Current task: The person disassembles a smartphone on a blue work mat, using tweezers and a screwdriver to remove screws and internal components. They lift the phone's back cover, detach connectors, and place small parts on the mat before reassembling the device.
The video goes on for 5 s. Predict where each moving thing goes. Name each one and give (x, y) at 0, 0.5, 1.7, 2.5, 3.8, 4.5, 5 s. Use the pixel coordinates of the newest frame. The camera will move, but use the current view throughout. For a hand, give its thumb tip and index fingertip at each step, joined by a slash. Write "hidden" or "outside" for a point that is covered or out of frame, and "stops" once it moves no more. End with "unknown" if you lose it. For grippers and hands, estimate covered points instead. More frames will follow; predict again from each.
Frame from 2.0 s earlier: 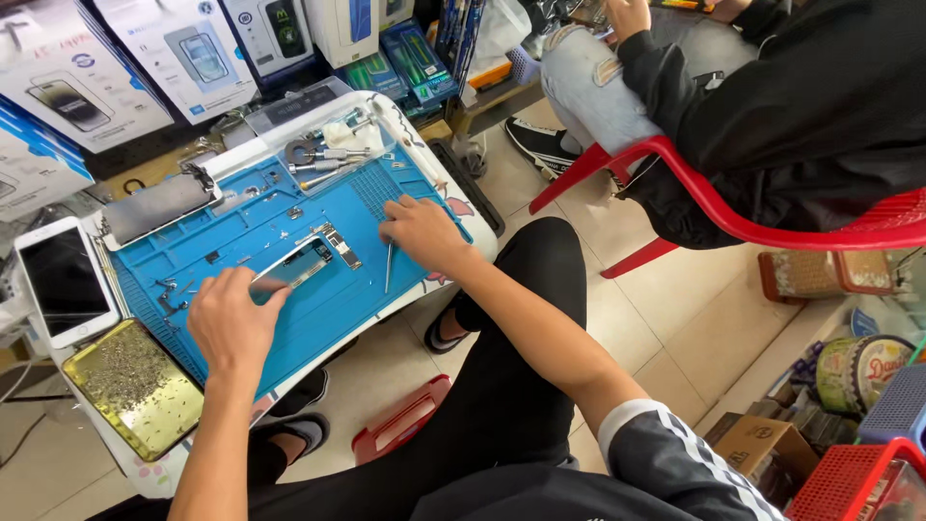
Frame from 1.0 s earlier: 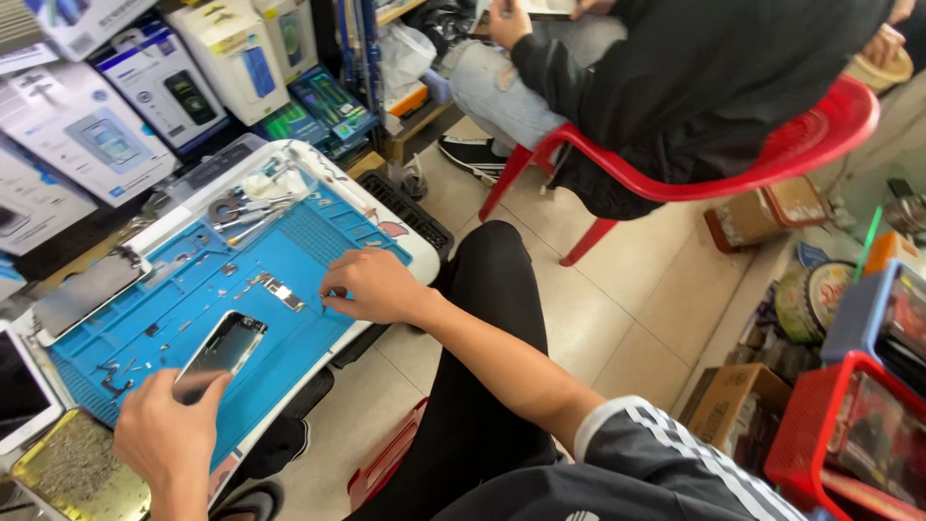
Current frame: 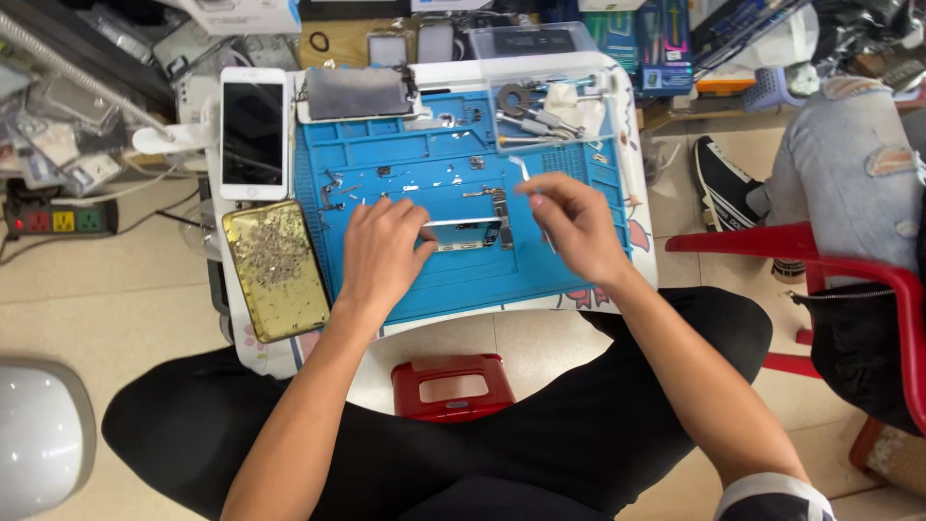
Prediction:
silver phone back housing: (447, 236) (459, 244) stops
curved metal tweezers: (535, 203) (531, 134) (493, 134) (486, 136) (487, 136) stops
left hand: (428, 247)/(424, 240) (444, 245)/(442, 240) (451, 247)/(443, 246) (456, 248)/(445, 241) (456, 246)/(445, 243) (457, 247)/(446, 241) (485, 262)/(458, 231)
right hand: (534, 197)/(517, 188) (505, 134)/(507, 133) (467, 142)/(469, 141) (465, 143)/(467, 150) stops

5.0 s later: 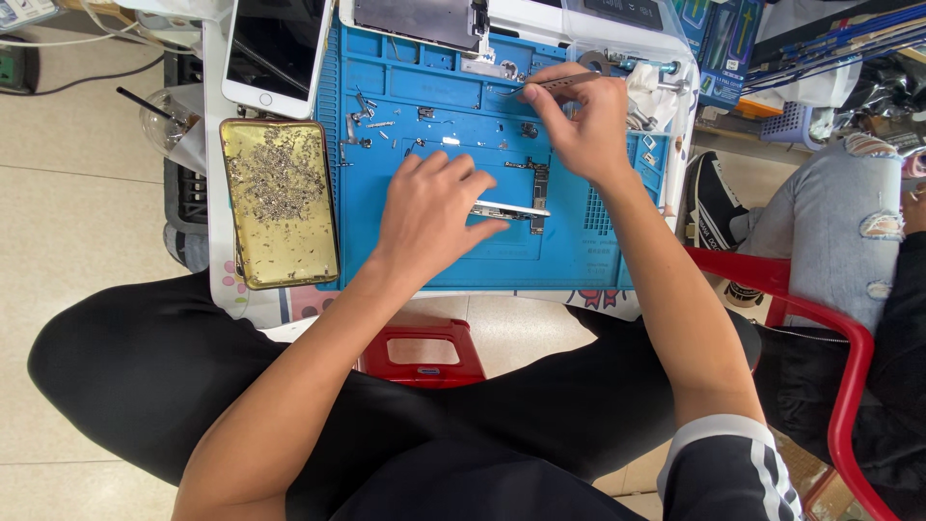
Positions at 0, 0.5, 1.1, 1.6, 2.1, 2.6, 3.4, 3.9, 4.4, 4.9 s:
silver phone back housing: (482, 210) (489, 213) (505, 214) (506, 210) (500, 209) (501, 211) (496, 220) (480, 180) (473, 157) (478, 175)
curved metal tweezers: (558, 81) (606, 179) (589, 180) (578, 210) (540, 225) (539, 228) (613, 190) (634, 178) (660, 178) (697, 174)
left hand: (507, 228)/(486, 186) (511, 178)/(519, 171) (513, 182)/(525, 186) (510, 178)/(520, 180) (508, 178)/(513, 178) (505, 179)/(513, 181) (515, 218)/(505, 207) (480, 180)/(483, 174) (469, 158)/(473, 151) (476, 177)/(484, 166)
right hand: (528, 86)/(522, 100) (587, 177)/(577, 182) (565, 180)/(556, 184) (549, 203)/(556, 193) (538, 220)/(520, 215) (532, 227)/(517, 217) (581, 178)/(580, 175) (607, 171)/(601, 163) (635, 171)/(636, 166) (674, 162)/(669, 158)

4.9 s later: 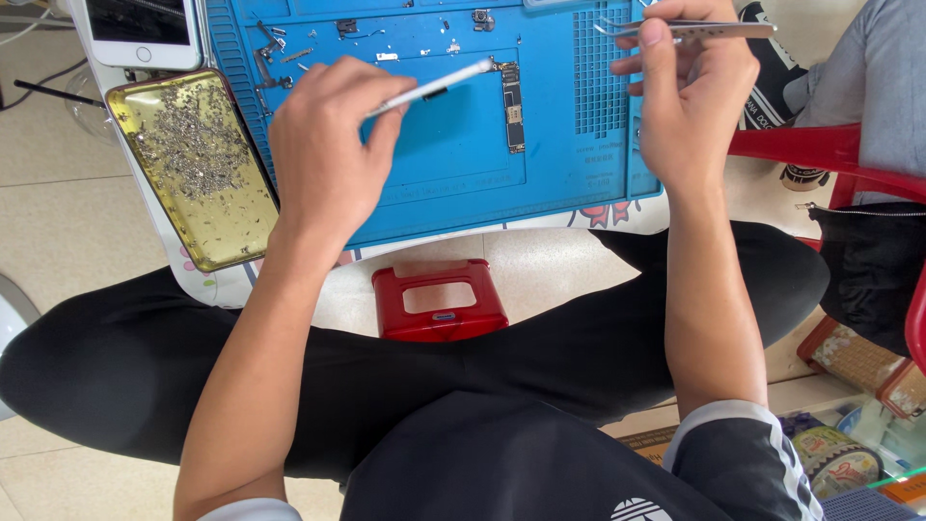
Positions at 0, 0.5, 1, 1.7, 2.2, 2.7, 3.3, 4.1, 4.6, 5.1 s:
silver phone back housing: (408, 95) (426, 143) (345, 62) (247, 78) (368, 69) (385, 66) (347, 67) (348, 58) (370, 59) (353, 52)
curved metal tweezers: (689, 29) (754, 24) (777, 28) (706, 37) (690, 48) (626, 89) (540, 94) (536, 72) (573, 79) (630, 45)
narrow phone logic board: (512, 107) (512, 107) (512, 107) (512, 107) (512, 107) (512, 107) (510, 108) (509, 111) (522, 128) (557, 90)
left hand: (406, 98)/(413, 82) (405, 169)/(425, 117) (331, 80)/(349, 30) (286, 68)/(255, 33) (405, 98)/(360, 59) (414, 92)/(377, 62) (382, 89)/(337, 57) (345, 94)/(322, 84) (365, 91)/(341, 86) (338, 83)/(325, 76)
right hand: (653, 20)/(649, 16) (715, 12)/(708, 0) (741, 11)/outside (682, 25)/(658, 11) (664, 34)/(641, 27) (594, 76)/(593, 67) (515, 160)/(527, 95) (509, 161)/(525, 87) (543, 119)/(562, 93) (596, 43)/(619, 15)

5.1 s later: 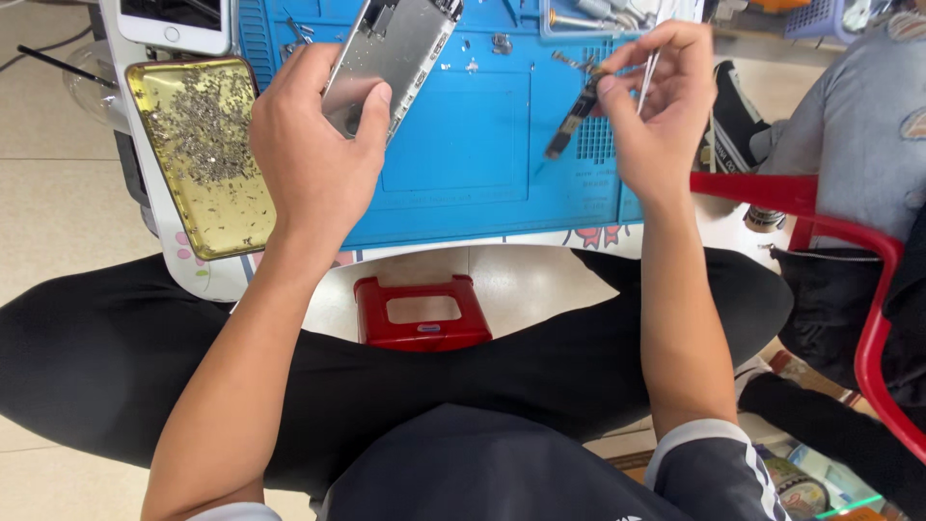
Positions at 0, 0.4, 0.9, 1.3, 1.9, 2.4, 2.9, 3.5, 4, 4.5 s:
silver phone back housing: (394, 58) (343, 61) (346, 54) (273, 53) (266, 39) (518, 150) (524, 142) (517, 127) (526, 142) (535, 167)
curved metal tweezers: (647, 80) (557, 75) (541, 79) (540, 86) (540, 96) (593, 167) (581, 164) (575, 155) (576, 153) hidden
narrow phone logic board: (576, 113) (521, 129) (518, 128) (519, 126) (517, 126) (521, 114) stops
left hand: (375, 85)/(364, 77) (341, 72)/(321, 56) (339, 75)/(319, 66) (280, 33)/(239, 55) (274, 31)/(235, 35) (497, 178)/(497, 158) (499, 162)/(501, 150) (490, 146)/(495, 135) (495, 155)/(511, 144) (501, 175)/(531, 167)
right hand: (615, 75)/(641, 52) (536, 90)/(539, 67) (511, 130)/(528, 83) (517, 174)/(531, 99) (510, 178)/(532, 101) (568, 142)/(563, 127) (535, 164)/(538, 150) (545, 146)/(526, 140) (527, 153)/(527, 140) (510, 149)/(528, 145)

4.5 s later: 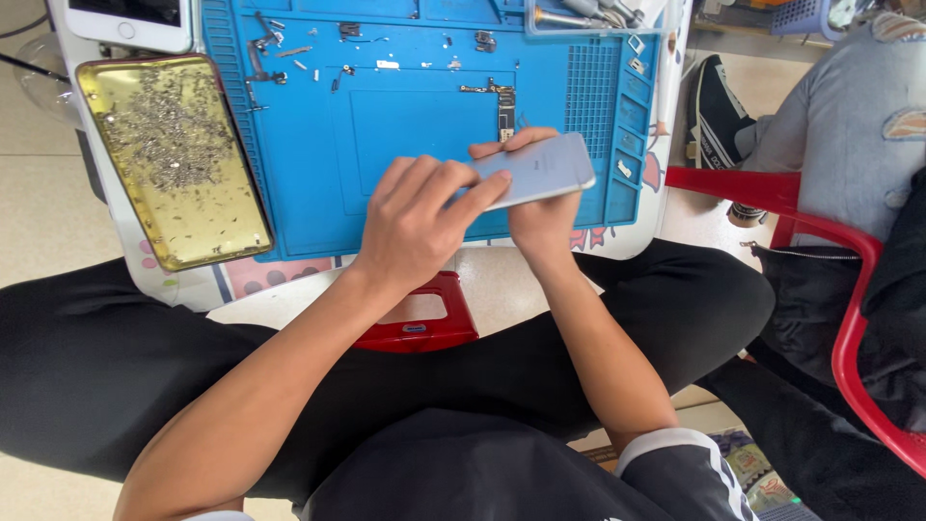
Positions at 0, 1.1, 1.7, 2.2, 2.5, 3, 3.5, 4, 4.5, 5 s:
silver phone back housing: (518, 174) (501, 162) (435, 114) (398, 114) (397, 110) (401, 118) (406, 125) (406, 131) (413, 126) (416, 123)
curved metal tweezers: hidden (539, 167) (600, 150) (688, 126) (608, 180) (582, 197) stops
left hand: (483, 183)/(514, 175) (472, 165)/(493, 160) (411, 121)/(424, 112) (387, 140)/(403, 68) (409, 155)/(410, 114) (397, 142)/(404, 137) (403, 134)/(404, 131) (397, 134)/(395, 129) (384, 133)/(392, 149) (400, 145)/(392, 117)
right hand: (493, 154)/(512, 150) (486, 148)/(498, 152) (570, 134)/(558, 112) (667, 139)/(691, 82) (599, 174)/(590, 157) (579, 178)/(594, 164) (447, 174)/(436, 148) (431, 169)/(413, 145) (439, 168)/(418, 144) (432, 175)/(416, 142)

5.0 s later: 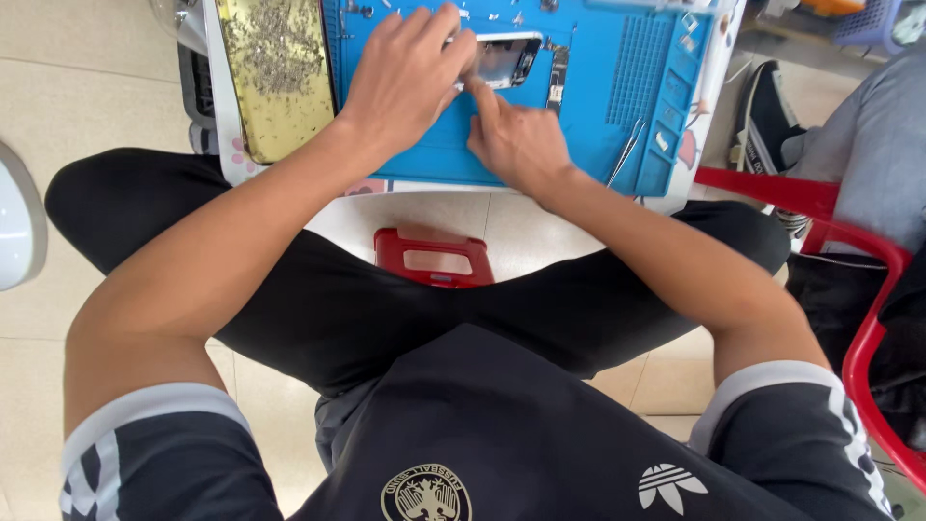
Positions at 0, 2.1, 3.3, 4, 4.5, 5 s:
silver phone back housing: (475, 61) hidden hidden (477, 85) (574, 59) (531, 60)
right hand: (480, 116)/(471, 80) (506, 179)/(512, 146) (638, 48)/(647, 86) (525, 96)/(529, 94) (560, 67)/(579, 77) (542, 110)/(535, 86)

